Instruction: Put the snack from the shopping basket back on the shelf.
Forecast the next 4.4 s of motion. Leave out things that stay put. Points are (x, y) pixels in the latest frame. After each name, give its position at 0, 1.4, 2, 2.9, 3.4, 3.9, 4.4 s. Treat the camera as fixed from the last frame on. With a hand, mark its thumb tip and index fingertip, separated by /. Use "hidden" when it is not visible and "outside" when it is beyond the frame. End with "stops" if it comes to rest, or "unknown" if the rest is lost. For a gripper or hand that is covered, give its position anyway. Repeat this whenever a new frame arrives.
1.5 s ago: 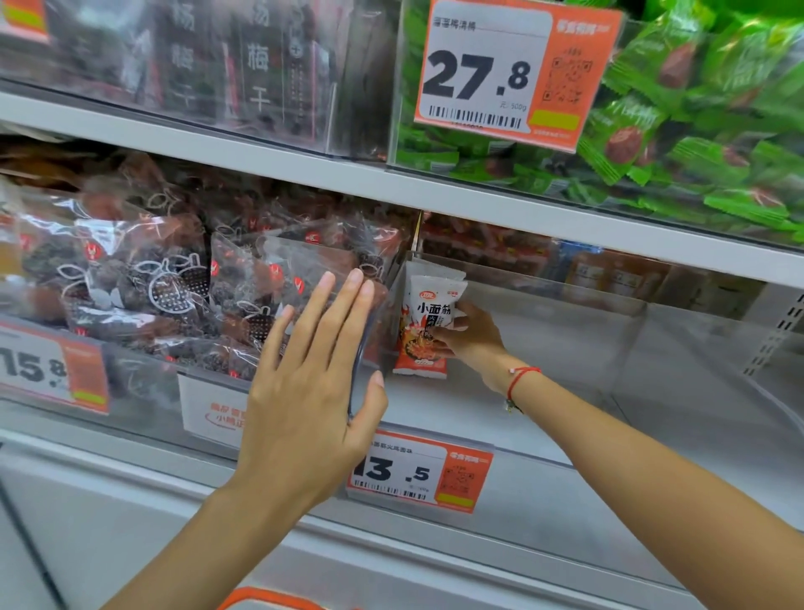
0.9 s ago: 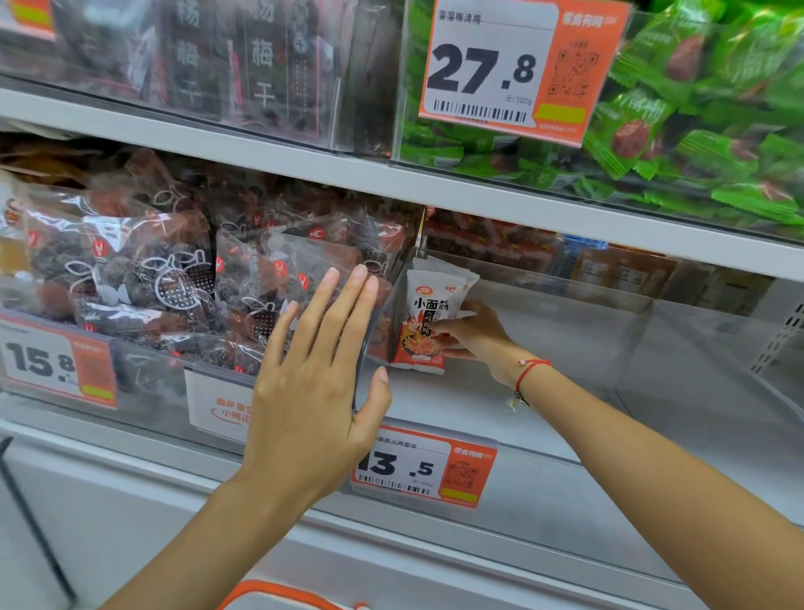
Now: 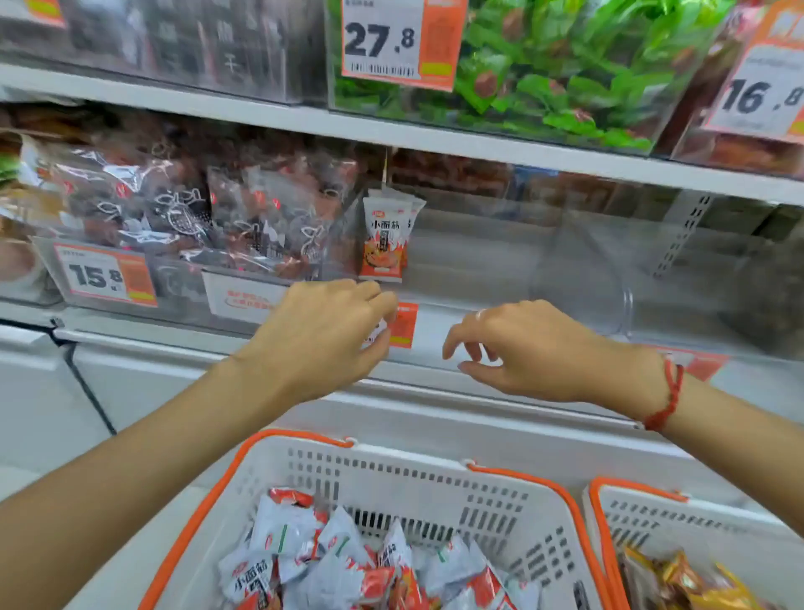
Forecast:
white and orange snack packets: hidden (422, 574) (433, 560) (368, 568) (395, 532) (395, 534) (339, 533)
left hand: (393, 326)/(388, 316) (401, 554)/(405, 529) (438, 603)/(428, 534) (373, 535)/(389, 544) (388, 500)/(383, 485) (401, 529)/(391, 514) (341, 522)/(349, 521)
right hand: (455, 358)/(439, 347) (440, 600)/(446, 519) (432, 533)/(450, 536) (450, 514)/(451, 486) (407, 525)/(407, 506) (418, 550)/(409, 537) outside

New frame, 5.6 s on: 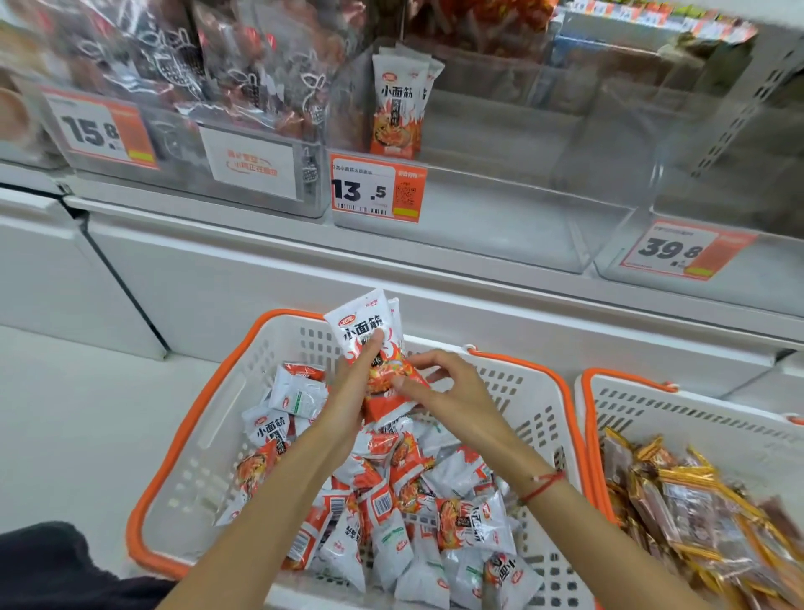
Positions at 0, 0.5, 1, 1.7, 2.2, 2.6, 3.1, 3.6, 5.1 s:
white and orange snack packets: (374, 352) (438, 193) (454, 79) (391, 126) (392, 127) (394, 131) (395, 125) (391, 126) hidden
left hand: (388, 328)/(381, 337) (477, 139)/(448, 114) (372, 127)/(319, 42) (369, 133)/(323, 56) (370, 135)/(325, 58) (369, 135)/(322, 58) (371, 135)/(322, 53) (372, 137)/(323, 56) (357, 442)/(356, 421)
right hand: (393, 372)/(402, 357) (425, 217)/(424, 143) (435, 63)/(429, 74) (380, 137)/(382, 125) (388, 122)/(400, 95) (393, 123)/(398, 116) (407, 116)/(420, 110) (394, 127)/(399, 118) (443, 504)/(441, 428)

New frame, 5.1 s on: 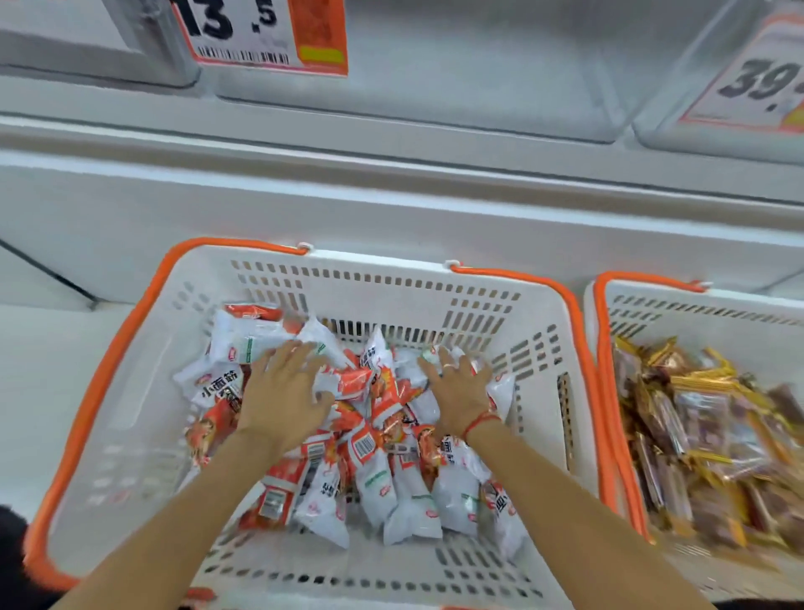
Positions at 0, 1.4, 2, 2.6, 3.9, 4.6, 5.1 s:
white and orange snack packets: hidden (370, 333) (371, 346) (376, 327) (394, 296) (302, 330) (330, 324)
left hand: (326, 390)/(325, 363) (360, 319)/(381, 327) (376, 339)/(371, 340) (370, 300)/(378, 308) (396, 332)/(401, 318) (303, 310)/(326, 311) (341, 325)/(314, 309)
right hand: (433, 435)/(426, 356) (414, 391)/(401, 381) (438, 315)/(452, 283) (391, 343)/(427, 285) (429, 306)/(425, 292) (398, 462)/(419, 415) (458, 351)/(443, 331)

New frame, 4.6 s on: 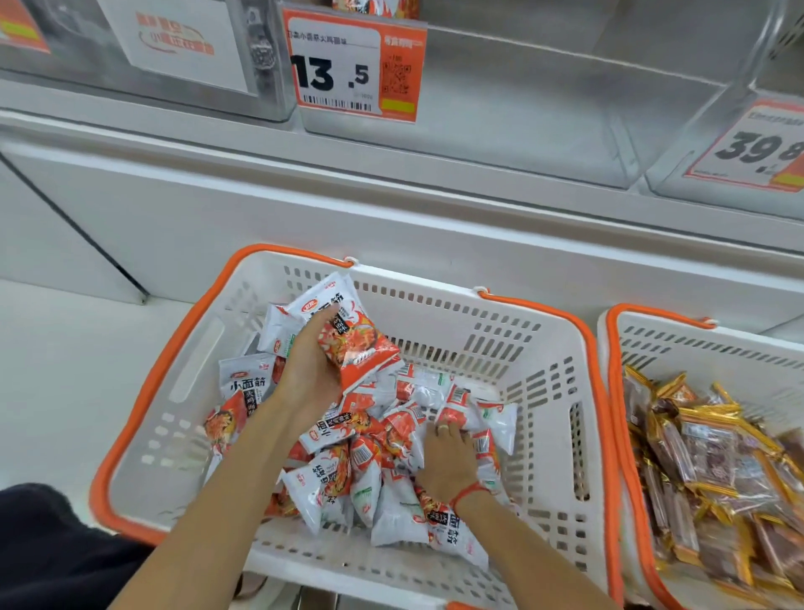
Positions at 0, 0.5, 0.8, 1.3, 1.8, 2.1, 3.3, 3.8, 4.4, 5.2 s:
white and orange snack packets: (344, 330) (365, 328) (416, 347) (400, 265) outside outside outside outside outside outside
white and orange snack packet: hidden (482, 372) (469, 352) (448, 289) (478, 47) outside outside outside outside (354, 5)
left hand: (346, 312)/(366, 316) (376, 330)/(351, 315) (436, 337)/(439, 328) (449, 287)/(439, 267) outside outside outside outside outside (353, 17)/outside
right hand: (412, 469)/(433, 427) (483, 358)/(469, 340) (439, 323)/(464, 324) (467, 258)/(478, 201) (458, 34)/(447, 2) outside outside outside outside (360, 10)/outside

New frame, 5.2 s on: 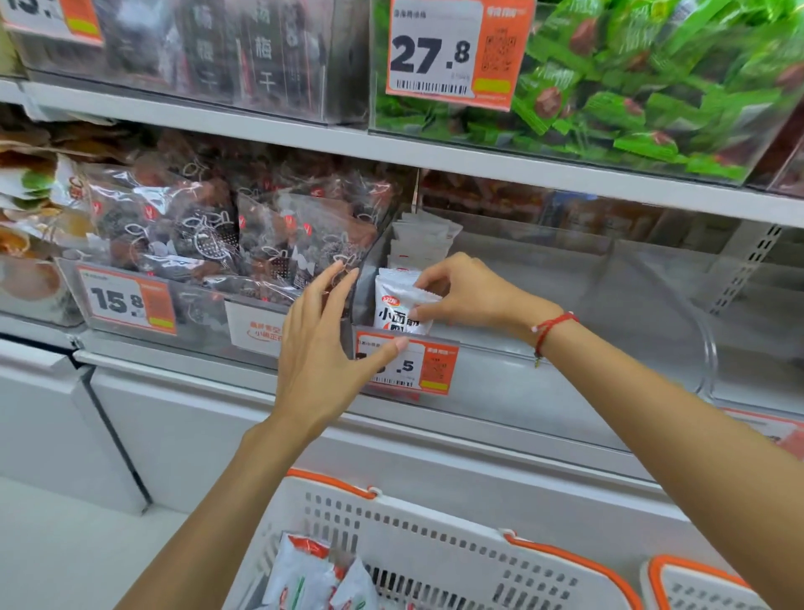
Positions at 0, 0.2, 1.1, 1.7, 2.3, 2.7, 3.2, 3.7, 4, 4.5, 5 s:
white and orange snack packets: hidden hidden hidden hidden hidden hidden hidden (350, 586) outside outside (462, 608)
left hand: (406, 336)/(356, 266) (405, 337)/(355, 265) (385, 352)/(361, 293) outside (424, 607)/outside (426, 585)/outside unknown
right hand: (406, 317)/(407, 304) (404, 309)/(414, 264) (444, 335)/(437, 302) outside outside/(424, 607) outside outside outside outside outside/(511, 591) (475, 600)/(476, 504)

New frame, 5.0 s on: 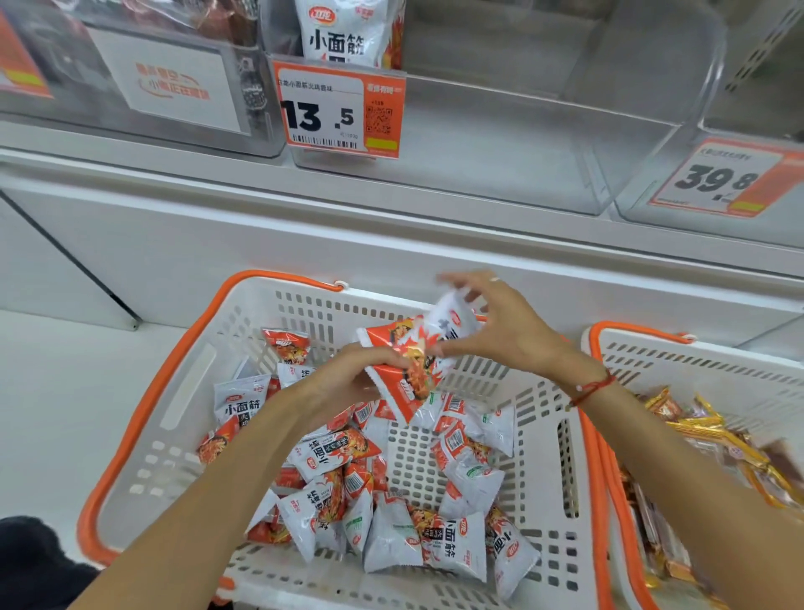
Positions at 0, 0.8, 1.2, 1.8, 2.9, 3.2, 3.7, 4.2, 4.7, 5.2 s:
white and orange snack packets: (417, 355) (431, 271) outside outside outside (347, 7) (339, 12) (326, 14) (328, 30) (337, 14)
left hand: (421, 367)/(421, 367) (417, 257)/(423, 245) outside (312, 35)/outside (320, 46)/outside (323, 60)/outside (329, 81)/outside outside (285, 20)/outside (285, 12)/outside
right hand: (428, 348)/(435, 278) (440, 260)/(435, 227) (351, 64)/outside (326, 38)/outside outside (355, 4)/outside (339, 2)/outside (311, 24)/outside (308, 16)/outside (344, 5)/outside

